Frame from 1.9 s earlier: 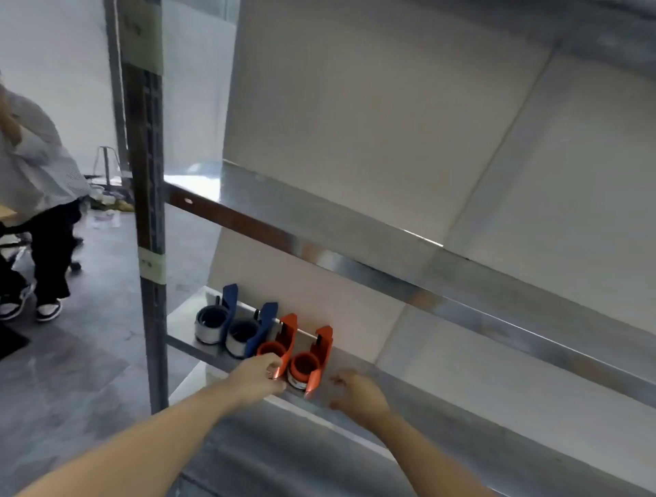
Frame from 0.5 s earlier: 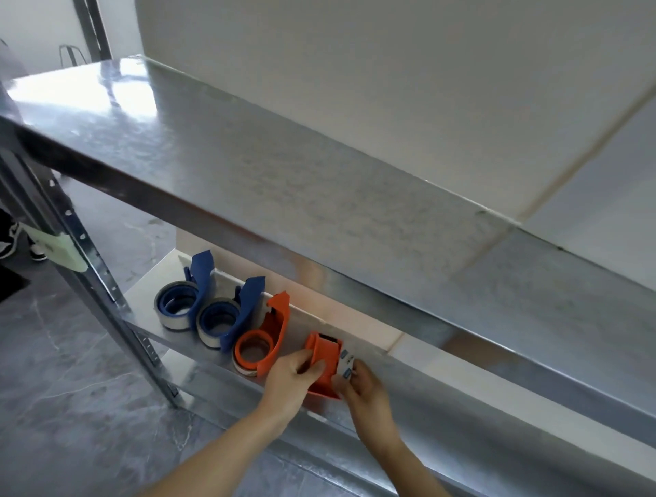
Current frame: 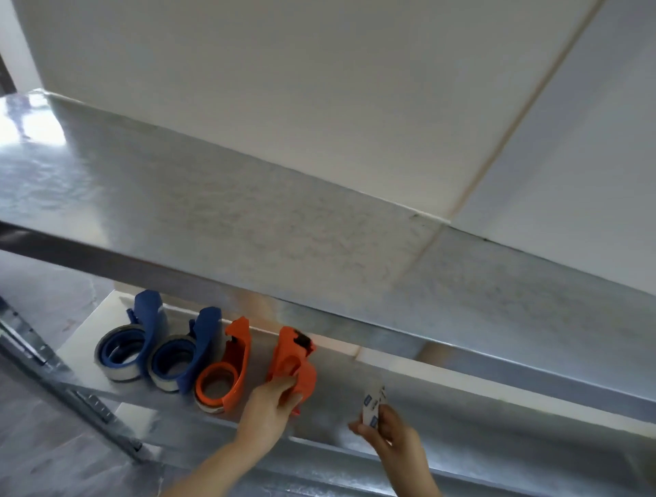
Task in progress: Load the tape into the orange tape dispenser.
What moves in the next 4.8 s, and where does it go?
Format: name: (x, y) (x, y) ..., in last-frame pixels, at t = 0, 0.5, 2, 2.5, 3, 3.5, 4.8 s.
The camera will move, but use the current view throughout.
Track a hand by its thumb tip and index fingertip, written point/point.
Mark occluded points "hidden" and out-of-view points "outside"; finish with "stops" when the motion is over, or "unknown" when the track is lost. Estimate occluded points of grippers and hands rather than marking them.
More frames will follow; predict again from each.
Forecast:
thin printed tape roll: (373, 408) hidden hidden outside outside outside hidden

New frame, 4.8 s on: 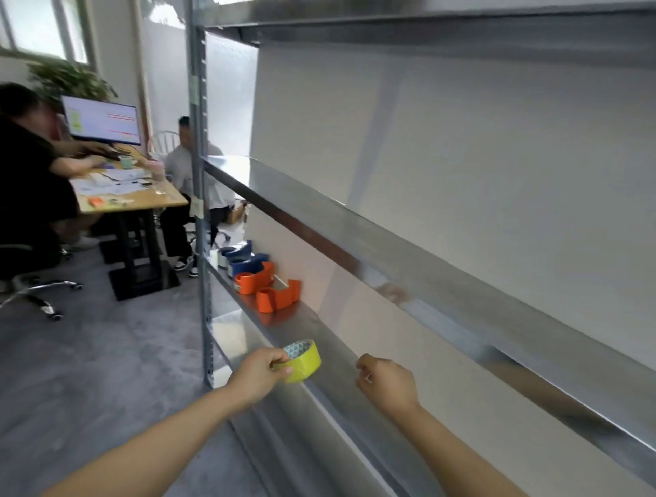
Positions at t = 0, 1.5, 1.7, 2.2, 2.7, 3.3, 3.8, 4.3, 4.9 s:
orange tape dispenser: (278, 298) (278, 298) (278, 298) (278, 298) (278, 298) (276, 299) (275, 293) (264, 274) (260, 265)
yellow tape roll: (299, 361) (256, 267) (250, 266) (244, 256) (251, 267) (267, 272) (270, 274) (267, 274) (260, 262)
left hand: (284, 368)/(280, 373) (255, 272)/(255, 273) (246, 271)/(251, 273) (245, 266)/(250, 272) (248, 272)/(251, 277) (266, 301)/(260, 310) (268, 294)/(264, 298) (271, 266)/(274, 272) (268, 266)/(276, 268)
right hand: (357, 369)/(352, 358) (256, 271)/(257, 270) (252, 268)/(255, 268) (230, 265)/(243, 271) (252, 277)/(253, 267) (276, 276)/(272, 273) (278, 278)/(275, 276) (281, 275)/(277, 272) (279, 261)/(278, 261)

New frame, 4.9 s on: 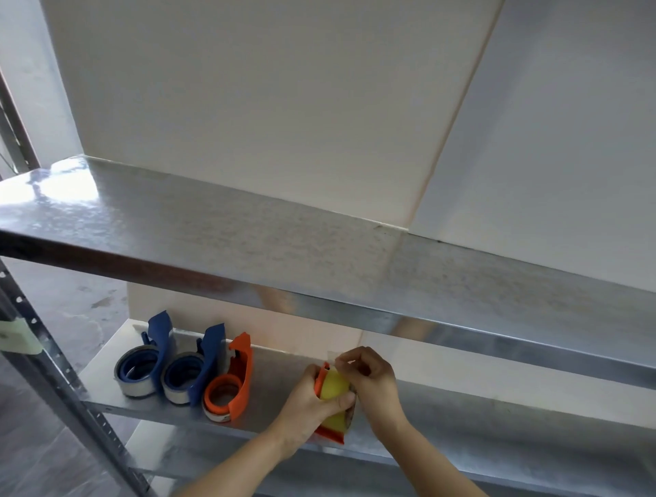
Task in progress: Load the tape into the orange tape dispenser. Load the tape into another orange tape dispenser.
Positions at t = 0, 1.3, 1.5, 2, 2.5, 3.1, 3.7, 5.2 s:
orange tape dispenser: (327, 401) (331, 386) (326, 380) (328, 390) (319, 386) (322, 395) stops
orange tape dispenser: (232, 382) (232, 382) (232, 382) (232, 382) (232, 382) (232, 382) (232, 382) (247, 391)
yellow tape roll: (335, 399) (330, 403) (321, 395) (314, 404) (311, 400) (318, 407) stops
thin white tape roll: (220, 404) (220, 404) (220, 404) (220, 404) (220, 404) (220, 404) (220, 404) (276, 383)
left hand: (359, 400)/(340, 379) (354, 422)/(344, 384) (342, 409)/(337, 382) (333, 419)/(333, 397) (315, 397)/(320, 387) (314, 395)/(318, 400) (217, 427)/(218, 437) (235, 396)/(228, 377)
right hand: (339, 365)/(340, 367) (353, 323)/(352, 317) (341, 335)/(344, 334) (341, 347)/(330, 353) (323, 371)/(321, 367) (326, 376)/(332, 380) (245, 379)/(242, 368) (266, 394)/(270, 386)

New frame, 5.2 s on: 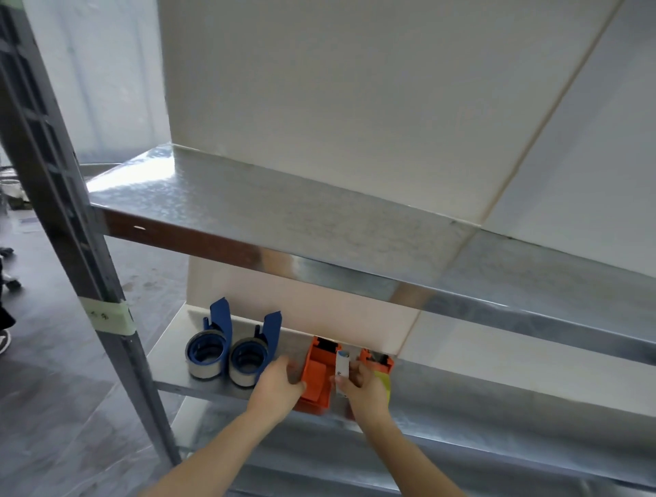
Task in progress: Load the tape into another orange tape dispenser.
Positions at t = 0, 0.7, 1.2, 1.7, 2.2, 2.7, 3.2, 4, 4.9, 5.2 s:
thin white tape roll: (342, 369) (530, 415) outside outside outside outside outside outside hidden hidden
left hand: (307, 380)/(296, 363) (468, 409)/(445, 361) outside outside outside outside outside outside outside outside
right hand: (337, 379)/(339, 372) (541, 433)/(544, 400) outside outside outside outside outside outside outside outside

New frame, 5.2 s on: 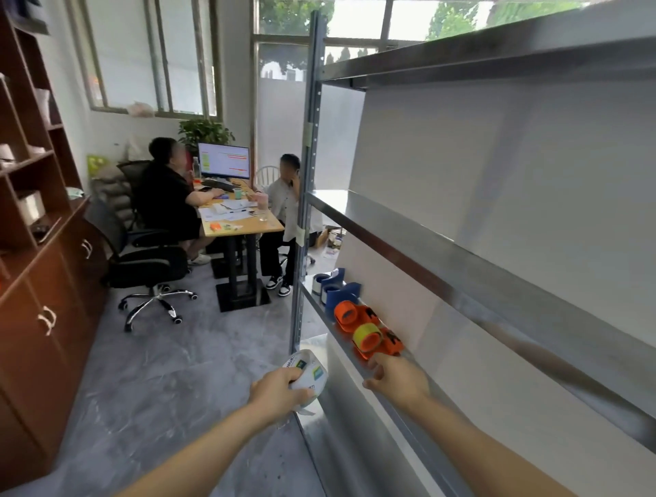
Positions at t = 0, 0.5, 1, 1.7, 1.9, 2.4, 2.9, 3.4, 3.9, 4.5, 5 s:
orange tape dispenser: (353, 315) (353, 315) (353, 315) (353, 315) (353, 315) (352, 315) (353, 299) (348, 279) (341, 268) (340, 274) (350, 295)
clear tape roll with green logo: (304, 376) (308, 316) (321, 290) (319, 302) (330, 302) (350, 309) (350, 307) (340, 278) (328, 263) (323, 256) (336, 278)
left hand: (312, 389)/(298, 397) (310, 327)/(305, 328) (299, 287)/(307, 278) (340, 270)/(341, 273) (347, 263)/(352, 264) (345, 304)/(347, 309) (352, 287)/(359, 292) (336, 277)/(345, 273) (320, 266)/(332, 262) (317, 257)/(328, 256) (335, 277)/(342, 277)
right hand: (363, 381)/(368, 366) (327, 321)/(313, 296) (319, 297)/(322, 293) (324, 298)/(328, 296) (339, 294)/(337, 297) (362, 300)/(360, 298) (361, 297)/(362, 298) (362, 267)/(358, 268) (373, 261)/(371, 259) (357, 262)/(358, 269) (365, 290)/(357, 297)

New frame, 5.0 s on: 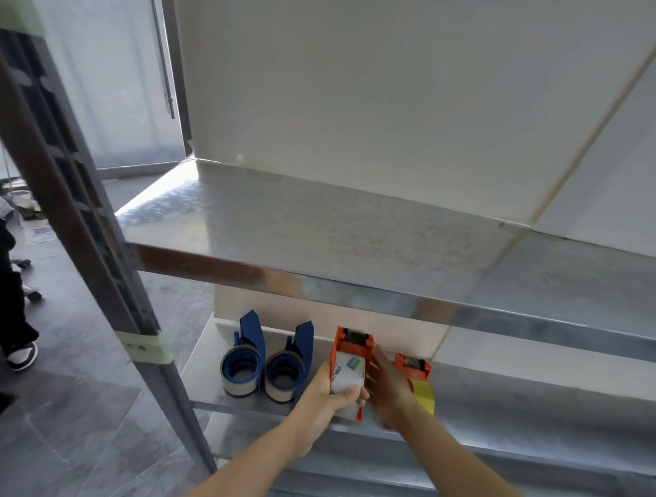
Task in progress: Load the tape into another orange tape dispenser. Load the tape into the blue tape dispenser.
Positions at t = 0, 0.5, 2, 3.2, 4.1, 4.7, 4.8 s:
orange tape dispenser: (351, 369) (364, 383) (362, 380) (362, 380) hidden hidden hidden
blue tape dispenser: (290, 365) (290, 365) (311, 377) (316, 370) hidden hidden hidden
clear tape roll with green logo: (347, 381) (362, 388) (367, 391) (367, 391) hidden hidden hidden
thin off-white tape roll: (283, 378) (283, 378) (314, 367) (422, 384) outside outside outside
left hand: (359, 388)/(358, 372) (374, 389)/(369, 378) (295, 370)/(300, 374) (371, 377)/(365, 353) outside outside outside
right hand: (374, 346)/(353, 359) (378, 348)/(368, 369) (307, 381)/(307, 372) (428, 385)/(438, 355) outside outside outside

